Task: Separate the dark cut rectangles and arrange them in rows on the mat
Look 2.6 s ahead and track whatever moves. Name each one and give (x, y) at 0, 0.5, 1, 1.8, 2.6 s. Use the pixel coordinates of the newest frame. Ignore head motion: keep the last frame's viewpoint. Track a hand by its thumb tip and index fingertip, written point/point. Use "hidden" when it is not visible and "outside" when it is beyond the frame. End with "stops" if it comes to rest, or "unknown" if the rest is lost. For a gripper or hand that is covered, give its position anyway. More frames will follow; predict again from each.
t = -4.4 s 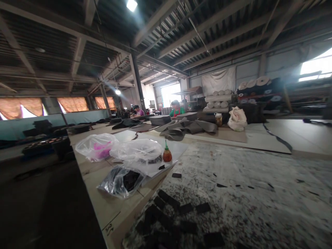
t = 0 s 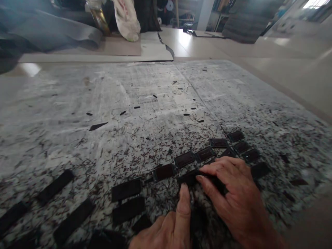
dark cut rectangle: (190, 178) (190, 179) (187, 179) (190, 188) (192, 226)
right hand: (204, 175)/(202, 174) (218, 184)/(204, 177) (205, 194)/(189, 181) (209, 200)/(193, 186) (213, 235)/(204, 226)

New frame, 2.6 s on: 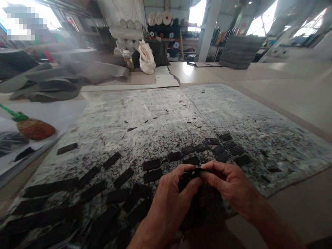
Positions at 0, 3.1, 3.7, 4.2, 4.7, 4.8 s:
dark cut rectangle: (190, 175) (191, 160) stops
right hand: (199, 174)/(196, 176) (220, 163)/(215, 162) (219, 163)/(214, 161) stops

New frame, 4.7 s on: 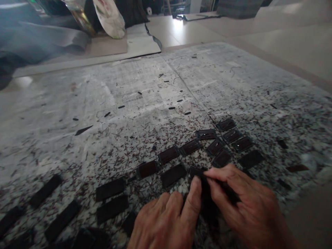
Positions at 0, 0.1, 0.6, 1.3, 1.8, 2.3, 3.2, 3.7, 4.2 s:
dark cut rectangle: (197, 174) (197, 174) (196, 176) (199, 182) (197, 184) (199, 181) (203, 182) stops
right hand: (215, 180)/(206, 178) (215, 180)/(206, 179) (216, 180)/(205, 179) (215, 180)/(204, 178) (213, 182)/(202, 179) (213, 182)/(203, 176) (217, 187)/(216, 187) (219, 185)/(216, 190) (220, 181)/(218, 186)

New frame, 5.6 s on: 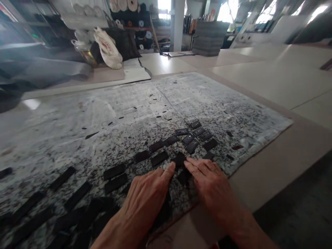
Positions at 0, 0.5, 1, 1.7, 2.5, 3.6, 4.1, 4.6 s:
dark cut rectangle: (209, 156) (209, 156) (209, 156) (206, 161) stops
right hand: (197, 174)/(184, 164) (205, 186)/(191, 177) (189, 177)/(180, 167) (217, 165)/(210, 160) (215, 162)/(209, 157) (223, 159)/(218, 159) (218, 156)/(213, 157) (213, 164)/(211, 160)

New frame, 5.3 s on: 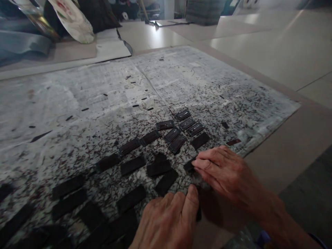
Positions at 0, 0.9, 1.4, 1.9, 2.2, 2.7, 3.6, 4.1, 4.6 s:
left hand: (184, 210)/(195, 191) (175, 202)/(190, 178) (176, 199)/(190, 174) (176, 199)/(191, 176) (176, 201)/(191, 177) (179, 200)/(191, 179) (176, 205)/(190, 182) (175, 197)/(190, 175) (174, 202)/(189, 176)
right hand: (200, 168)/(193, 167) (197, 170)/(191, 168) (204, 162)/(198, 161) (201, 167)/(196, 168) (200, 173)/(193, 171) (201, 177)/(190, 169) (216, 174)/(202, 159) (216, 179)/(204, 163) (203, 186)/(197, 163)

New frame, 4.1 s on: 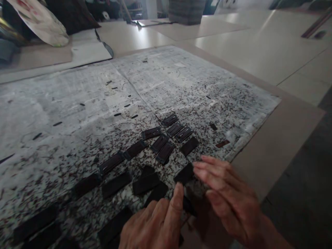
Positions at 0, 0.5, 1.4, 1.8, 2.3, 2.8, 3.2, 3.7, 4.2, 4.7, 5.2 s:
dark brownish cut rectangle: (86, 185) (86, 185) (86, 185) (86, 185) (86, 185) (86, 185) (86, 185) (88, 189) (76, 214) (62, 222) (79, 209)
dark cut rectangle: (188, 205) (188, 205) (189, 206) (188, 210) (205, 214) outside hidden hidden hidden hidden hidden
left hand: (167, 214)/(180, 187) (166, 219)/(180, 189) (168, 220)/(181, 192) (174, 222)/(181, 198) outside/(192, 219) outside outside/(46, 233) (68, 212)/(80, 193) (54, 244)/(74, 216) outside outside/(61, 230)
right hand: (207, 190)/(193, 175) (195, 199)/(187, 173) (194, 198)/(192, 199) (193, 216)/(195, 204) (212, 229)/(210, 209) outside (95, 223)/(94, 226) (91, 198)/(91, 201) (78, 216)/(73, 223) (79, 211)/(78, 220) (84, 206)/(80, 215)

